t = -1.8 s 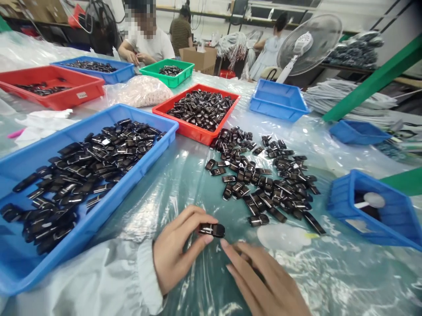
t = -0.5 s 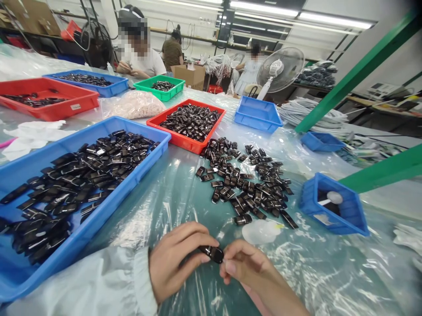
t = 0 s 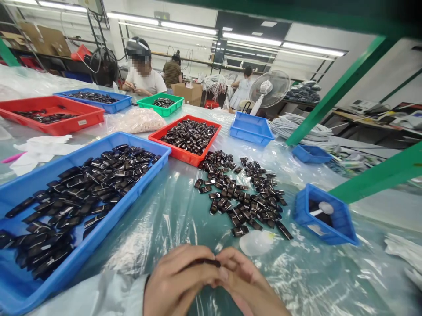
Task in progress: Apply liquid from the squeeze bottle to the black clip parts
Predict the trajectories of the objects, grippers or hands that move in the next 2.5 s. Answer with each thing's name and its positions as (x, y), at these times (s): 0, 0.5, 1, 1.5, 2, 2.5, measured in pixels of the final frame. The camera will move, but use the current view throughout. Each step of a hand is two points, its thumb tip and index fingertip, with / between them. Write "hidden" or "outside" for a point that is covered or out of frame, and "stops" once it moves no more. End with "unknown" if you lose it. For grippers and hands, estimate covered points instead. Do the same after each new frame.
black clip part: (207, 262) (222, 282) hidden hidden hidden hidden
black clip part: hidden hidden hidden (201, 185) (194, 201) (195, 230)
left hand: (209, 271)/(223, 270) (219, 286)/(227, 268) (148, 192)/(144, 159) (198, 184)/(204, 181) (193, 200)/(203, 193) (203, 230)/(202, 236)
right hand: (224, 274)/(220, 263) (240, 293)/(236, 279) (294, 261)/(292, 244) (248, 246)/(245, 229) (248, 249)/(246, 233) (246, 251)/(244, 236)

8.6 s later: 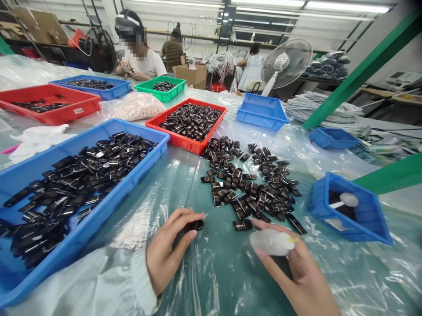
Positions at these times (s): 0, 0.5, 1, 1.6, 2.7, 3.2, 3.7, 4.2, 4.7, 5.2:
black clip part: (194, 226) (197, 231) (198, 229) (199, 242) hidden hidden hidden hidden hidden hidden
black clip part: hidden hidden hidden hidden hidden hidden hidden (210, 184) (185, 207) (179, 212)
left hand: (194, 228)/(206, 217) (198, 232)/(209, 224) (198, 234)/(209, 222) (199, 244)/(210, 232) (154, 199)/(160, 168) (173, 194)/(182, 185) (175, 197)/(186, 181) (207, 189)/(207, 188) (186, 203)/(184, 205) (187, 211)/(189, 220)
right hand: (263, 246)/(265, 228) (222, 255)/(205, 242) (214, 233)/(204, 236) (214, 236)/(214, 247) (356, 271)/(378, 249) unknown

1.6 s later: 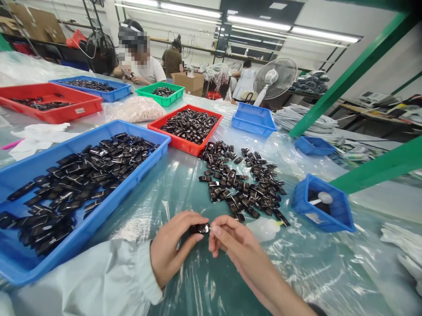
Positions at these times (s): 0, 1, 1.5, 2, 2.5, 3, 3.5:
black clip part: hidden hidden hidden hidden (208, 182) (186, 202) (182, 205)
left hand: (199, 232)/(209, 222) (162, 191)/(170, 163) (174, 191)/(182, 183) (177, 193)/(186, 179) (205, 186)/(205, 187) (188, 197)/(184, 201) (189, 203)/(189, 213)
right hand: (213, 223)/(213, 233) (322, 244)/(336, 226) unknown

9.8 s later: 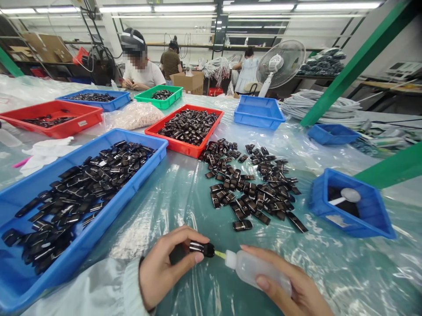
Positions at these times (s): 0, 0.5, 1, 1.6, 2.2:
translucent squeeze bottle with yellow nozzle: (258, 271) (262, 269) (266, 266) (289, 227) (289, 227)
black clip part: (202, 248) (202, 250) (196, 239) stops
left hand: (203, 250)/(209, 242) (202, 251)/(210, 243) (198, 241)/(202, 232) (197, 242)/(201, 235) (198, 245)/(203, 236)

